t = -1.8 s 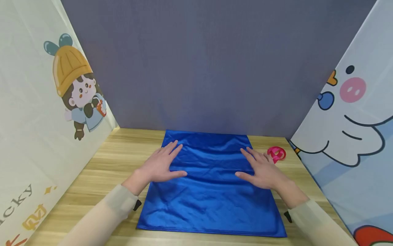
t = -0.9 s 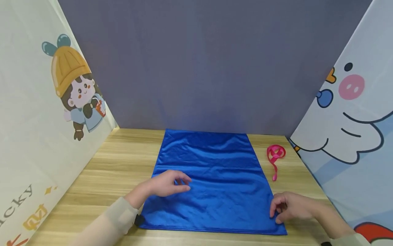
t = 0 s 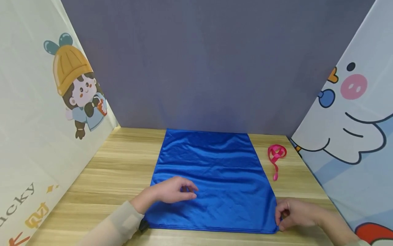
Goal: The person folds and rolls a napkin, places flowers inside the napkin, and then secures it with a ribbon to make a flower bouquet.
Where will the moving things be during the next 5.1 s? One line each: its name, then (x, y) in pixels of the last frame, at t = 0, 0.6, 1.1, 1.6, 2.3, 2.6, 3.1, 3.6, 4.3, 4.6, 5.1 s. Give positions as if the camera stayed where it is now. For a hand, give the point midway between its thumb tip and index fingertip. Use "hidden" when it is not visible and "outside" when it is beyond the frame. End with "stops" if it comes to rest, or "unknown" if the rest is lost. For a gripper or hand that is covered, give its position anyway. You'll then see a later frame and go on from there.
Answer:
blue satin napkin: (210, 178) (209, 177) (207, 175) (205, 173) (203, 171) (203, 171) (201, 169) (197, 167) (190, 162) (186, 160) (182, 161)
left hand: (198, 197) (206, 199) (214, 213) (211, 208) (206, 199) (205, 196) (196, 189) (179, 190) (168, 179) (161, 174) (155, 177)
right hand: (283, 227) (270, 193) (260, 172) (252, 159) (244, 150) (242, 145) (234, 134) (221, 124) (202, 114) (191, 109) (182, 121)

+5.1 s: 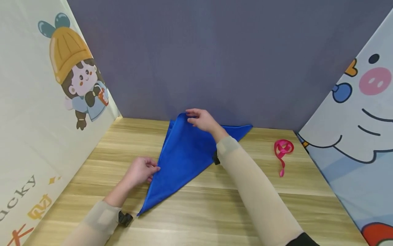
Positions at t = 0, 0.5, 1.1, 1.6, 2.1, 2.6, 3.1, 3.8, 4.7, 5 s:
left hand: (159, 171) (158, 172) (157, 169) (159, 174) (160, 178) (162, 188) (162, 196) (180, 171) unknown
right hand: (188, 114) (180, 114) (199, 137) (210, 148) (210, 149) unknown

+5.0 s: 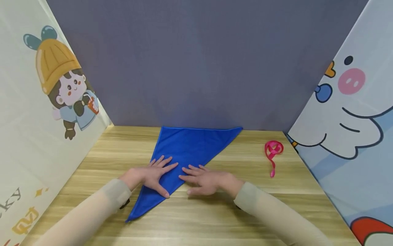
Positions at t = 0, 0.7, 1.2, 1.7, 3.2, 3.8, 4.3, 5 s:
blue satin napkin: (177, 159) (177, 159) (177, 159) (177, 159) (177, 159) (184, 159) stops

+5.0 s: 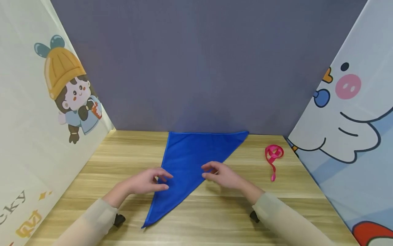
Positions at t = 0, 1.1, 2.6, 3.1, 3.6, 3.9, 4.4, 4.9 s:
left hand: (170, 185) (155, 208) (155, 211) (156, 204) (156, 204) (159, 203) (154, 213) (156, 208)
right hand: (204, 173) (158, 229) (160, 217) (161, 215) (162, 217) (163, 218) (163, 219) (164, 215)

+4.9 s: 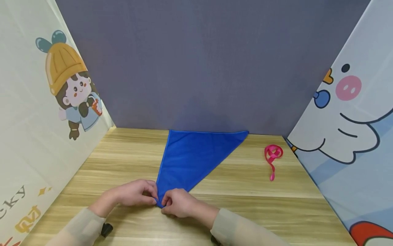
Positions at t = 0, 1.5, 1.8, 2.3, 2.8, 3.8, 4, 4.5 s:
left hand: (156, 205) (156, 204) (158, 201) (162, 195) (162, 193) (164, 192) stops
right hand: (164, 213) (165, 211) (166, 211) (169, 206) (171, 204) (172, 203) stops

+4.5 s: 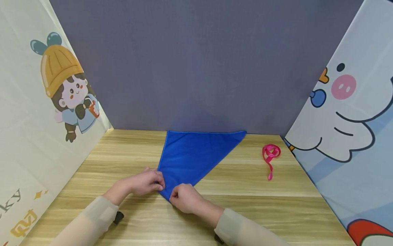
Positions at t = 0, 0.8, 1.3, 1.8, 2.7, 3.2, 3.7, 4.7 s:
left hand: (163, 192) (166, 193) (163, 195) (164, 192) (162, 194) (166, 200) (165, 198) (167, 193)
right hand: (172, 202) (173, 204) (169, 207) (170, 203) (170, 207) (174, 211) (176, 209) (178, 204)

